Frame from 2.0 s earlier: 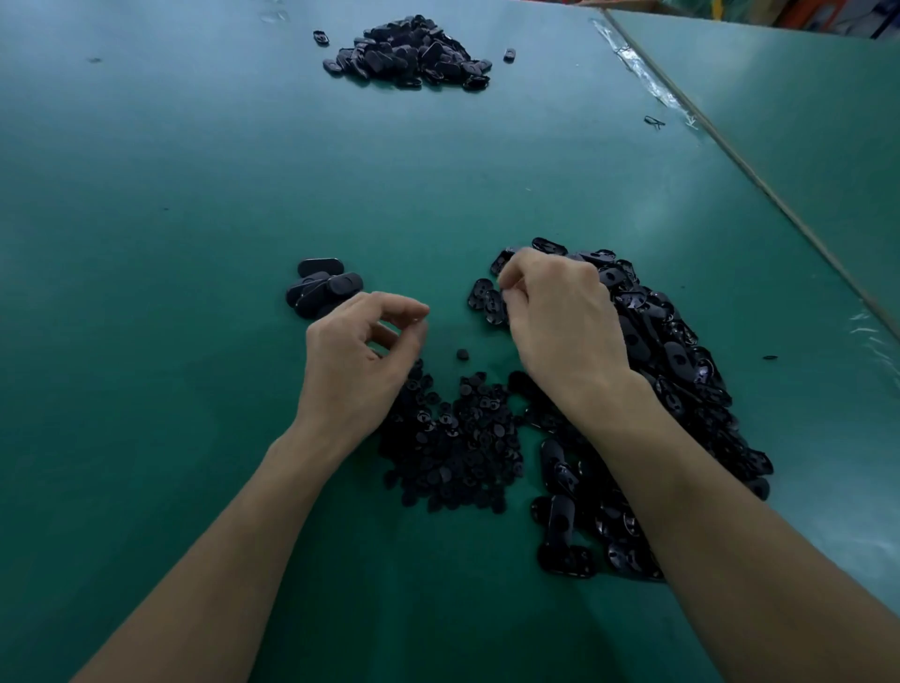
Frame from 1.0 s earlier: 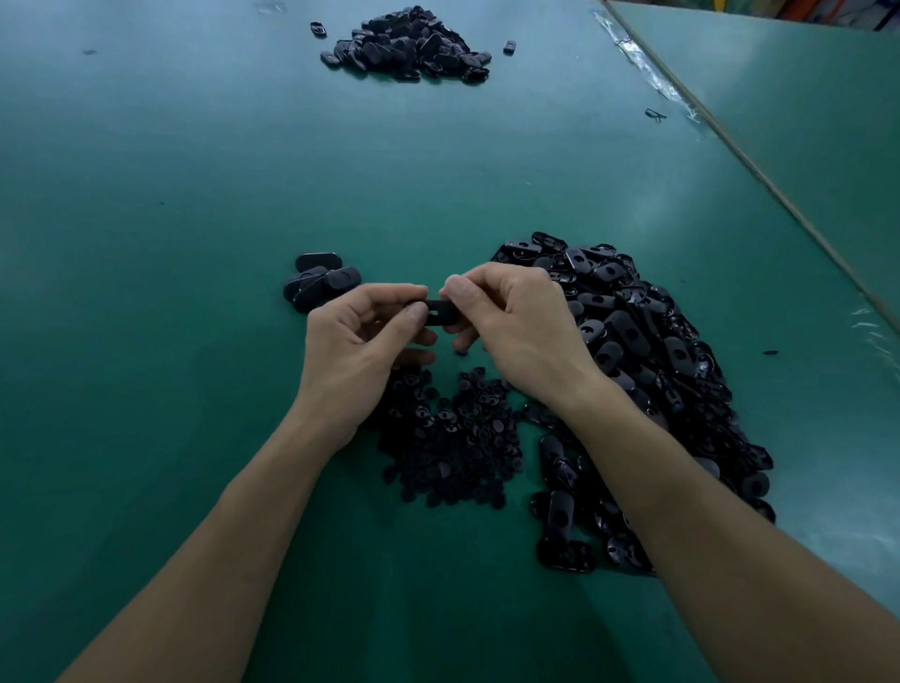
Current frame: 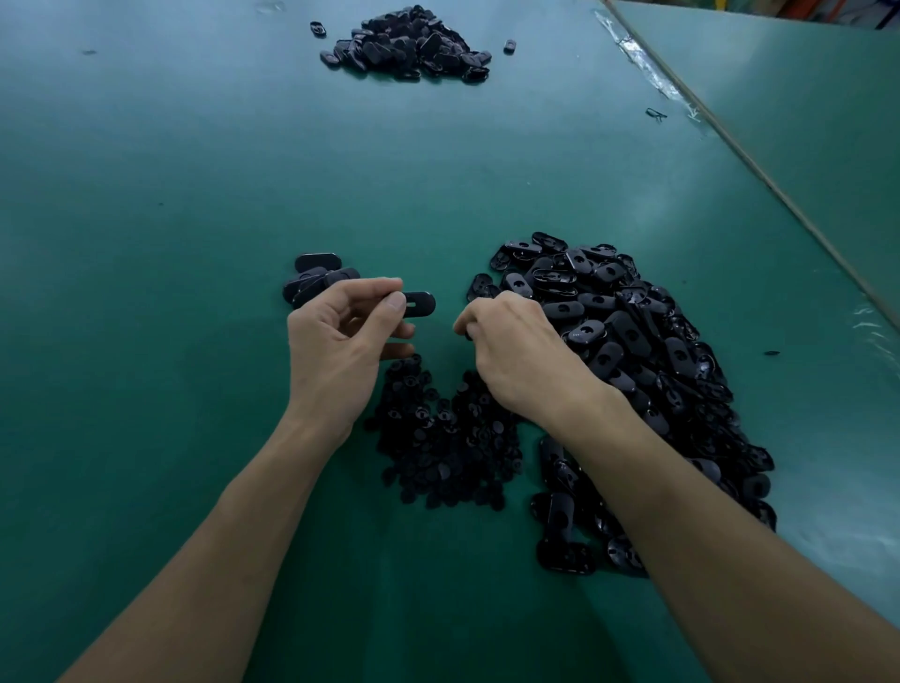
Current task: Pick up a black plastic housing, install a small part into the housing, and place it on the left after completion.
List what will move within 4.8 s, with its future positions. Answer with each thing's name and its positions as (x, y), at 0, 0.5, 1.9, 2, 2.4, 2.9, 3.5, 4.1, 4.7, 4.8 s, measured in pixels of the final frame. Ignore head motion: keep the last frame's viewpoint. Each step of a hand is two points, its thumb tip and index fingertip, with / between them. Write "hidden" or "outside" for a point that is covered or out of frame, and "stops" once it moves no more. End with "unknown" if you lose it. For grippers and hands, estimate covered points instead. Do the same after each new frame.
black oval plastic housing: (411, 304) (410, 304) (402, 305) (417, 308) (422, 307) (419, 311) (422, 315) (427, 315) stops
small black plastic insert: (464, 334) (452, 314) (442, 300) (431, 299) (425, 301) (425, 307) (427, 312) (431, 314) stops
left hand: (397, 296)/(401, 286) (396, 298)/(400, 286) (392, 296)/(394, 290) (403, 303)/(405, 295) (421, 311)/(419, 302) (420, 316)/(421, 304) (423, 323)/(424, 308) (427, 323)/(425, 311) (433, 330)/(431, 313) (433, 327)/(428, 313)
right hand: (478, 324)/(460, 320) (467, 298)/(446, 309) (443, 301)/(440, 299) (436, 300)/(433, 296) (431, 307)/(426, 300) (435, 308)/(427, 304) (440, 309)/(429, 307) (443, 315)/(426, 300) (447, 320)/(436, 318) (446, 318)/(435, 314)

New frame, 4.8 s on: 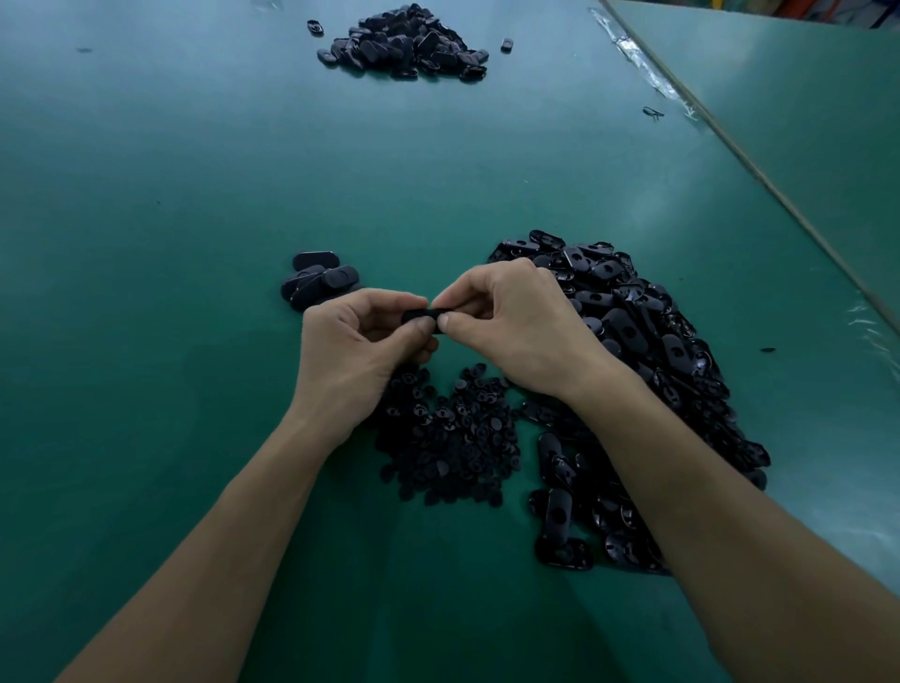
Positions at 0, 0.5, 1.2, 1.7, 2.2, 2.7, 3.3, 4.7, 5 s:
black oval plastic housing: (425, 318) (385, 285) (365, 288) (370, 284) (378, 283) stops
black oval plastic housing: hidden hidden hidden hidden (471, 306) (416, 311) (416, 310) (401, 315) (399, 305)
left hand: (430, 325)/(425, 311) (377, 292)/(381, 272) (359, 282)/(359, 258) (351, 287)/(354, 281) (375, 284)/(376, 283) (400, 279)/(413, 288) (416, 298)/(410, 294) (405, 298)/(399, 287) (397, 298)/(383, 275)
right hand: (443, 316)/(432, 312) (438, 338)/(434, 282) (479, 319)/(469, 286) (489, 312)/(486, 306) (481, 304)/(471, 290) (410, 312)/(413, 307) (425, 296)/(424, 303) (418, 378)/(420, 365) (430, 371)/(420, 361)

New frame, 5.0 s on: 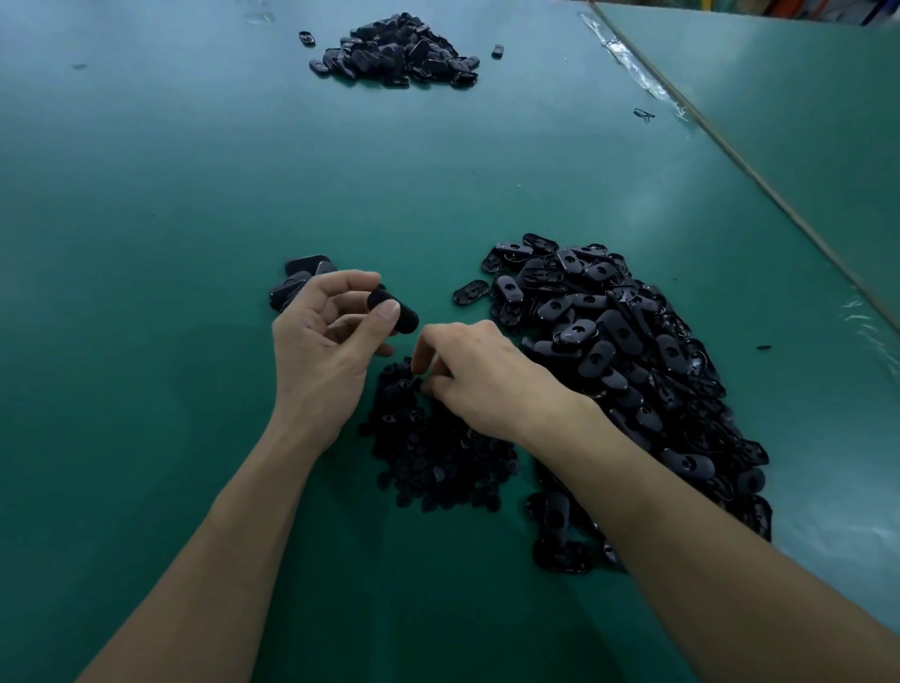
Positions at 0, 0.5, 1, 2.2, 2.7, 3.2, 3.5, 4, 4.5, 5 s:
black oval plastic housing: (394, 311) (389, 305) (386, 305) (403, 316) (406, 323) (406, 315) (406, 323) (404, 320) (415, 321) (420, 324)
small black plastic insert: (423, 377) (426, 343) (428, 329) (417, 313) (415, 318) (417, 311) (418, 320) (409, 321) (418, 318) (423, 321)
left hand: (391, 304)/(377, 282) (377, 293)/(370, 282) (375, 295)/(369, 286) (410, 325)/(392, 314) (416, 333)/(400, 324) (415, 325)/(397, 316) (415, 338)/(405, 324) (415, 329)/(398, 320) (413, 332)/(397, 316) (423, 337)/(412, 318)
right hand: (427, 377)/(417, 367) (430, 329)/(421, 345) (428, 326)/(420, 308) (428, 310)/(417, 302) (430, 308)/(413, 308) (429, 307)/(426, 305) (427, 318)/(429, 317) (419, 319)/(411, 322) (428, 319)/(416, 309) (431, 324)/(425, 321)

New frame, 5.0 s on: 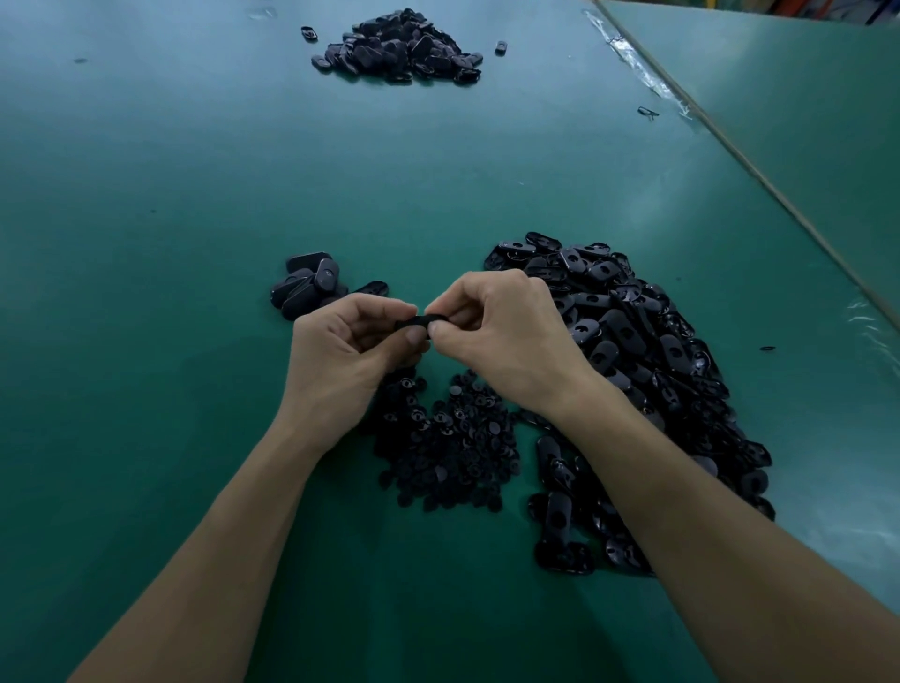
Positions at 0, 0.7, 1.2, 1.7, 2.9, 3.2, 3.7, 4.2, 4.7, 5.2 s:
black oval plastic housing: (422, 323) (353, 293) (341, 301) hidden hidden hidden hidden hidden hidden hidden
black oval plastic housing: hidden hidden hidden (496, 314) (414, 312) (419, 311) (422, 313) (397, 299) (403, 296) (410, 301)
left hand: (426, 336)/(414, 316) (346, 285)/(337, 278) (329, 295)/(325, 276) (382, 306)/(386, 295) (404, 308)/(407, 288) (405, 310)/(402, 299) (405, 310)/(410, 297) (382, 303)/(388, 292) (392, 303)/(393, 293) (394, 304)/(396, 294)
right hand: (434, 323)/(427, 320) (473, 329)/(470, 296) (496, 317)/(474, 288) (499, 319)/(485, 293) (415, 333)/(422, 338) (426, 295)/(426, 308) (430, 298)/(428, 299) (412, 380)/(420, 349) (403, 394)/(411, 370) (407, 392)/(413, 383)

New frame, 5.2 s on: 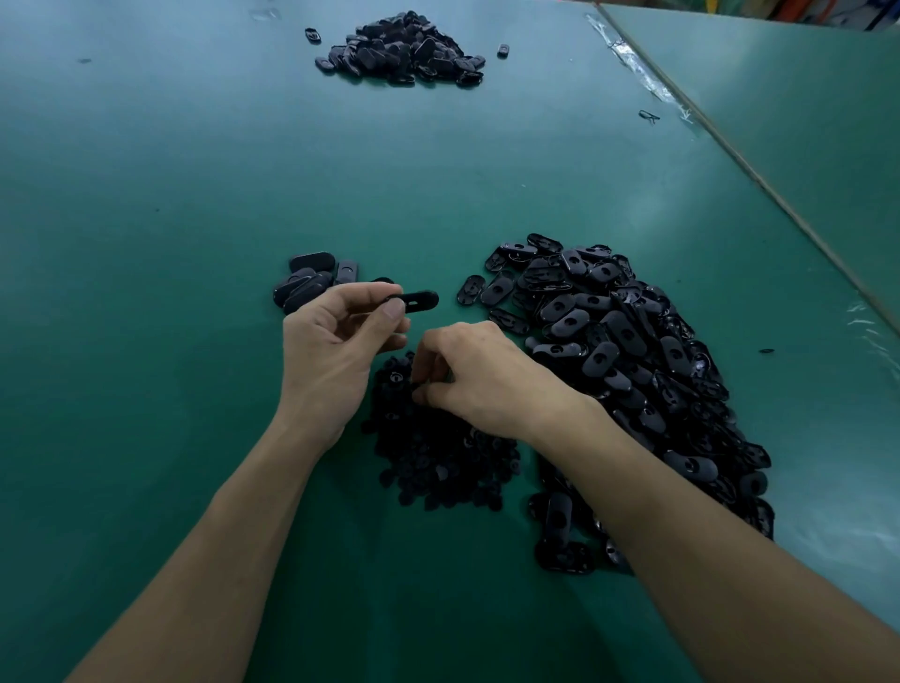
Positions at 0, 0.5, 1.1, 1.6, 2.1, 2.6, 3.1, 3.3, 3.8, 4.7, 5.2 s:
small black plastic insert: hidden (418, 385) (411, 312) (412, 309) (415, 312) (417, 314) (421, 316) (421, 317) (419, 317) (415, 310) (416, 310)
left hand: (396, 304)/(398, 294) (398, 306)/(399, 294) (395, 307)/(394, 299) (413, 310)/(408, 298) (409, 312)/(405, 301) (410, 315)/(408, 306) (417, 325)/(413, 310) (418, 328)/(414, 309) (418, 328)/(413, 310) (413, 322)/(407, 304) (412, 322)/(407, 303)
right hand: (409, 392)/(414, 382) (415, 380)/(421, 381) (426, 306)/(404, 311) (416, 312)/(412, 309) (403, 327)/(404, 318) (430, 313)/(414, 305) (433, 314)/(421, 312) (436, 312)/(423, 313) (431, 312)/(419, 313) stops

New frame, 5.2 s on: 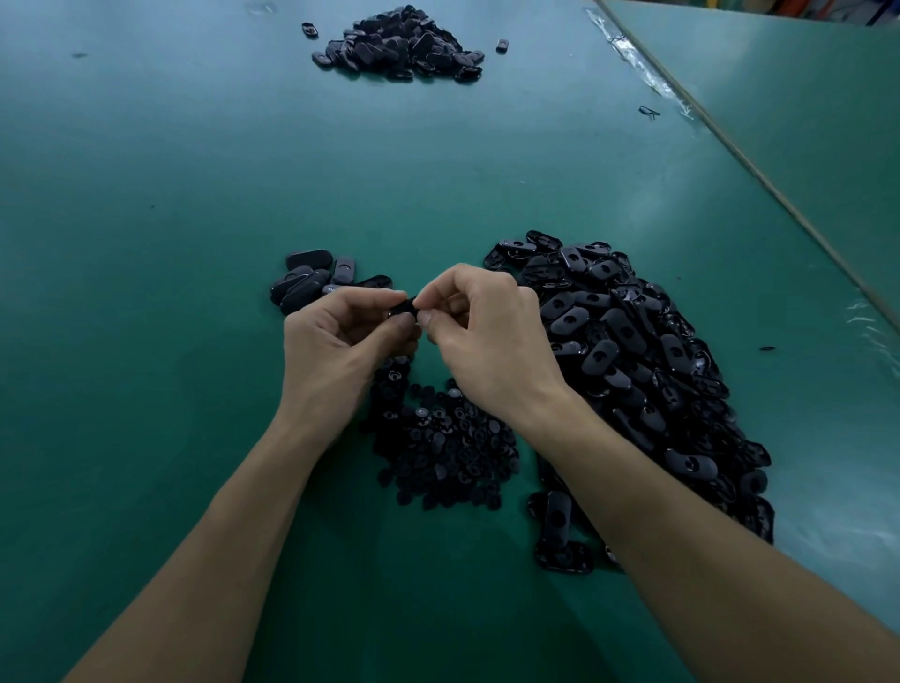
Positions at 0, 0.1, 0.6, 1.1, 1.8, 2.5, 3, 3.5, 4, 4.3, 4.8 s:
small black plastic insert: (415, 308) (418, 309) (416, 311) (414, 315) (410, 308) (420, 306) (419, 308) (442, 288) (424, 304) (422, 312) (416, 321)
right hand: (427, 309)/(416, 308) (430, 306)/(416, 306) (431, 303)/(413, 303) (428, 310)/(413, 310) (426, 300)/(407, 275) (420, 316)/(413, 299) (428, 308)/(422, 294) (454, 284)/(445, 283) (435, 303)/(424, 298) (435, 309)/(421, 306) (432, 311)/(415, 305)

